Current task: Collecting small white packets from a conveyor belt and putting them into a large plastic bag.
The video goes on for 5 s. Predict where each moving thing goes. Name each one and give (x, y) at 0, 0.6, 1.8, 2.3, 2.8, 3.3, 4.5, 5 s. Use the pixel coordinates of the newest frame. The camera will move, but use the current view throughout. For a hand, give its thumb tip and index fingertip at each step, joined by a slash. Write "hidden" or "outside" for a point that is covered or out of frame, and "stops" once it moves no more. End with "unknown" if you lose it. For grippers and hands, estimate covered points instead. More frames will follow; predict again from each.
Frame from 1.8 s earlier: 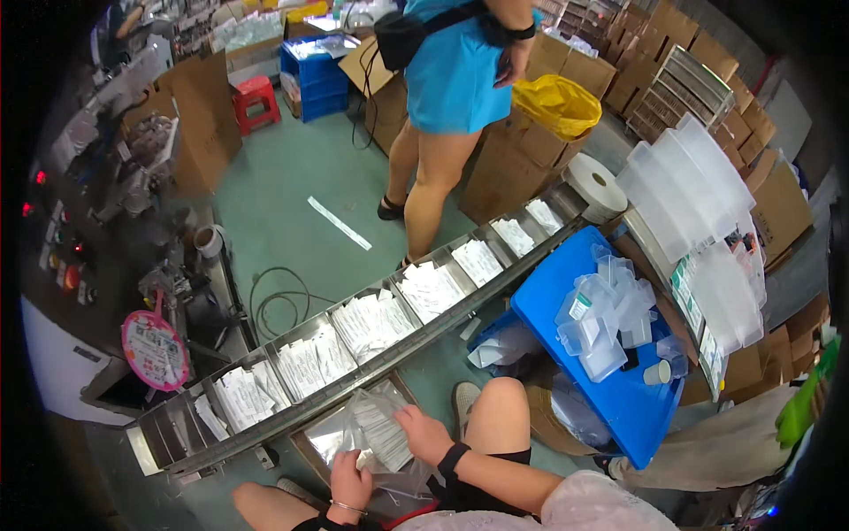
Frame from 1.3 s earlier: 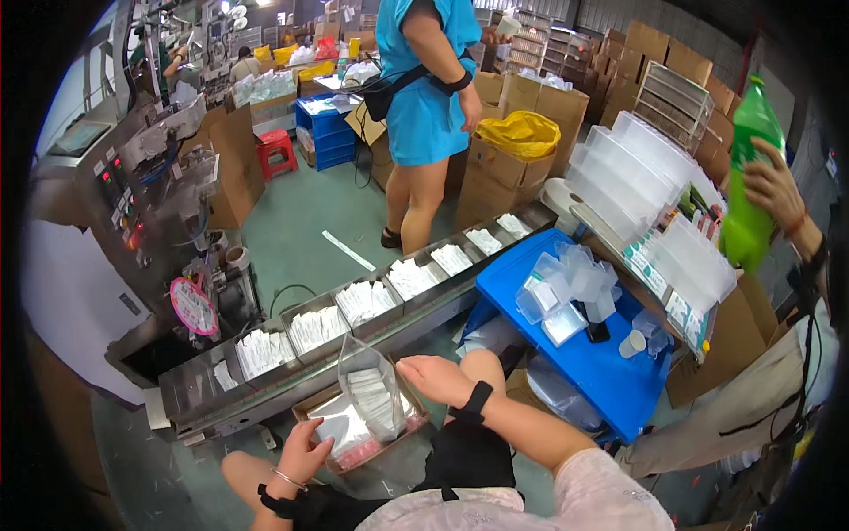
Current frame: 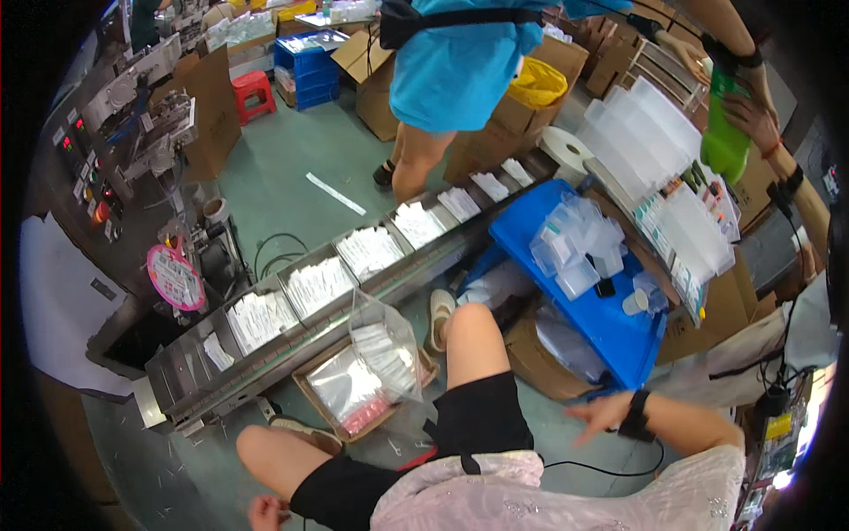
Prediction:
bunch of white packets: (370, 252) (370, 252) (370, 252) (370, 252) (370, 252) (370, 252) (346, 256) (355, 257)
left hand: (275, 499)/(281, 502) outside outside outside outside (383, 478)/(384, 443) (339, 363)/(329, 345) (346, 362)/(335, 344)

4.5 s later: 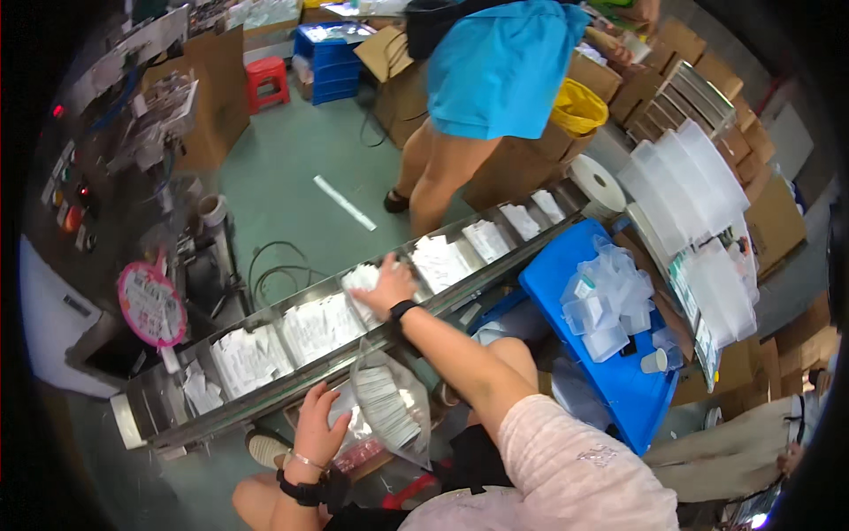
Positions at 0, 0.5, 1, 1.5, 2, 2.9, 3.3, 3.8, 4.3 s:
bunch of white packets: (365, 284) (375, 286) (384, 287) (378, 294) (382, 290) (439, 276) (378, 400) (377, 380) hidden
left hand: (348, 416)/(338, 395) (356, 417)/(345, 395) (360, 416)/(346, 395) (361, 420)/(348, 399) (380, 419)/(369, 386) (365, 424)/(354, 396) (352, 428)/(342, 402) (351, 438)/(352, 407) (346, 421)/(357, 422)
right hand: (357, 292)/(397, 253) (352, 290)/(397, 263) (403, 262)/(404, 257) (365, 272)/(410, 262) (364, 291)/(398, 267) (446, 267)/(435, 257) (398, 415)/(369, 376) (385, 396)/(360, 375) (396, 443)/(387, 436)

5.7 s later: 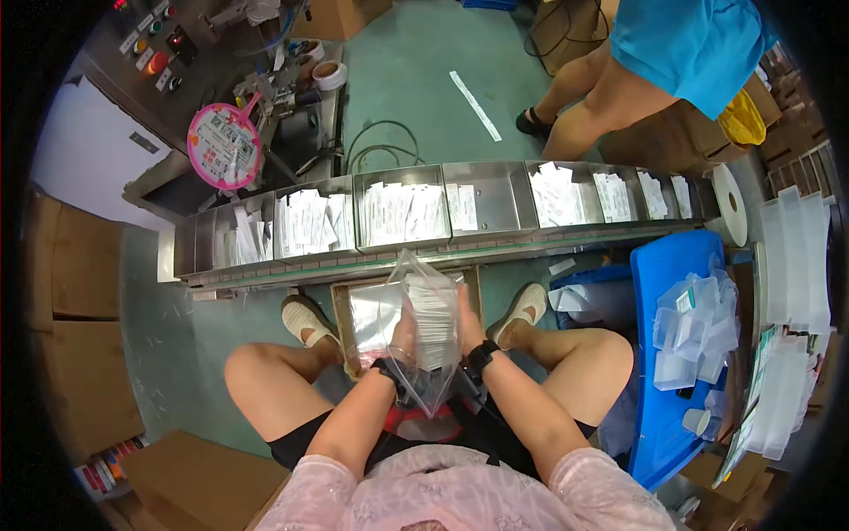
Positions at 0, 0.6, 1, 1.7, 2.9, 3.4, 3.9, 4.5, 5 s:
large clear plastic bag: (430, 325) (462, 319) (462, 298) (458, 279) (456, 280) (439, 309) (437, 315) stops
bunch of white packets: (682, 196) (682, 196) (673, 190) (679, 202) (698, 185) (709, 173) (438, 294) (430, 297) hidden
left hand: (403, 292)/(432, 300) (433, 336)/(433, 304) (445, 325)/(445, 297) (422, 310)/(420, 284) (416, 325)/(417, 300) (418, 343)/(411, 320) (388, 321)/(390, 288) (390, 315)/(375, 283) (398, 311)/(426, 307)
right hand: (468, 284)/(442, 289) (650, 178)/(651, 163) (676, 193)/(680, 191) (672, 193)/(683, 190) (694, 184)/(716, 177) (714, 177)/(707, 158) (434, 302)/(452, 240) (441, 356)/(412, 299) (481, 290)/(459, 301)

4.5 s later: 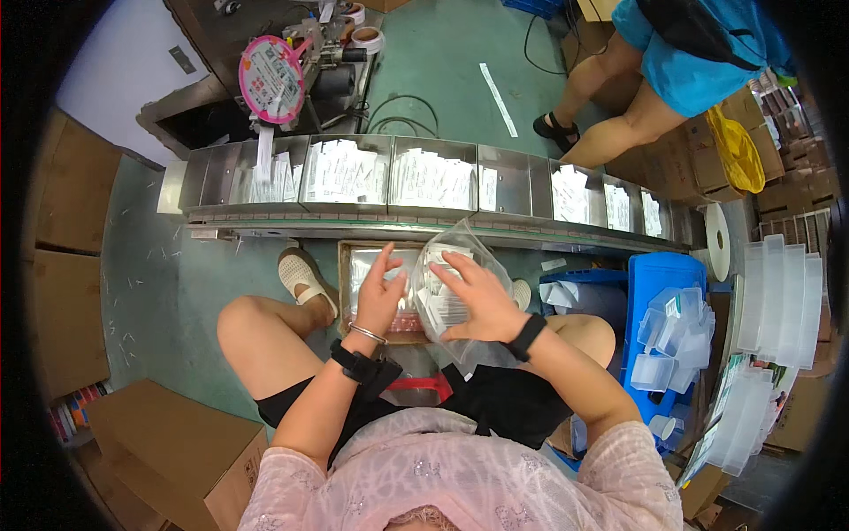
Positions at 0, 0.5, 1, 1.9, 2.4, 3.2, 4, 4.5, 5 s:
large clear plastic bag: (455, 288) (445, 293) (448, 291) (438, 292) (439, 293) (451, 267) (433, 291) (458, 290) (455, 291)
bunch of white packets: (651, 214) (651, 214) (651, 214) (651, 214) (649, 216) (644, 213) (665, 212) (652, 238) (452, 270)
left hand: (408, 279)/(396, 247) (408, 280)/(433, 281) (442, 308)/(444, 306) (434, 316)/(451, 285) (444, 330)/(455, 280) (451, 329)/(461, 294) (443, 325)/(451, 294) (420, 306)/(423, 277) (406, 300)/(413, 259)
right hand: (451, 325)/(436, 266) (488, 274)/(461, 281) (499, 273)/(480, 270) (522, 246)/(515, 242) (647, 201)/(661, 211) (633, 213)/(644, 211) (661, 213)/(679, 206) (656, 248)/(640, 230) (452, 298)/(429, 261)

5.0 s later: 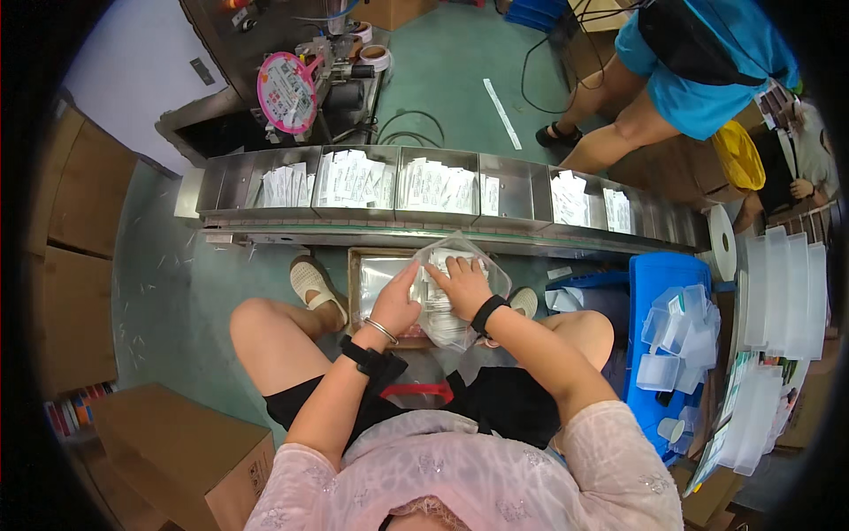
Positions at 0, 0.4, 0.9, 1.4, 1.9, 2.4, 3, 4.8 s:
large clear plastic bag: (458, 292) (460, 291) (469, 296) (484, 295) (473, 292) (475, 290) (463, 291) (459, 290)
left hand: (411, 300)/(417, 260) (417, 278)/(405, 243) (411, 279)/(435, 290) (428, 281)/(452, 292) (422, 284)/(447, 289) (421, 280)/(445, 289) (415, 273)/(435, 281) (413, 253)/(419, 251)
right hand: (456, 300)/(432, 264) (458, 304)/(437, 254) (469, 318)/(447, 262) (452, 311)/(453, 295) (431, 324)/(427, 295) (436, 323)/(439, 299) (473, 301)/(473, 282) (511, 264)/(485, 258)

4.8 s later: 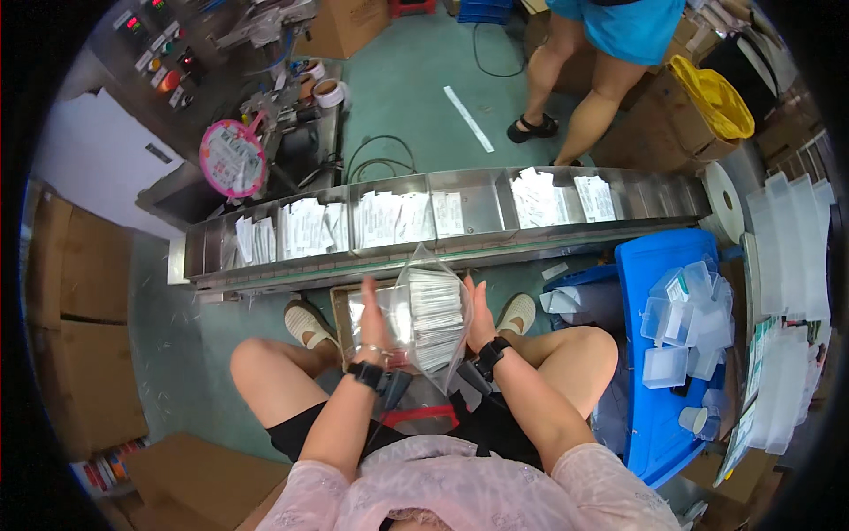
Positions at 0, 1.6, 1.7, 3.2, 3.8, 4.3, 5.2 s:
bunch of white packets: (594, 198) (589, 203) (589, 202) (419, 296) hidden hidden hidden
left hand: (377, 290)/(387, 284) (427, 349)/(423, 309) (427, 344)/(423, 306) (382, 335)/(384, 294) (380, 296)/(413, 296) (491, 350)/(485, 315) (490, 372)/(502, 365)
right hand: (481, 280)/(459, 277) (571, 203)/(585, 178) (580, 202)/(592, 177) (428, 339)/(386, 295) (469, 286)/(438, 291) (508, 242)/(519, 224) (461, 273)/(475, 230)

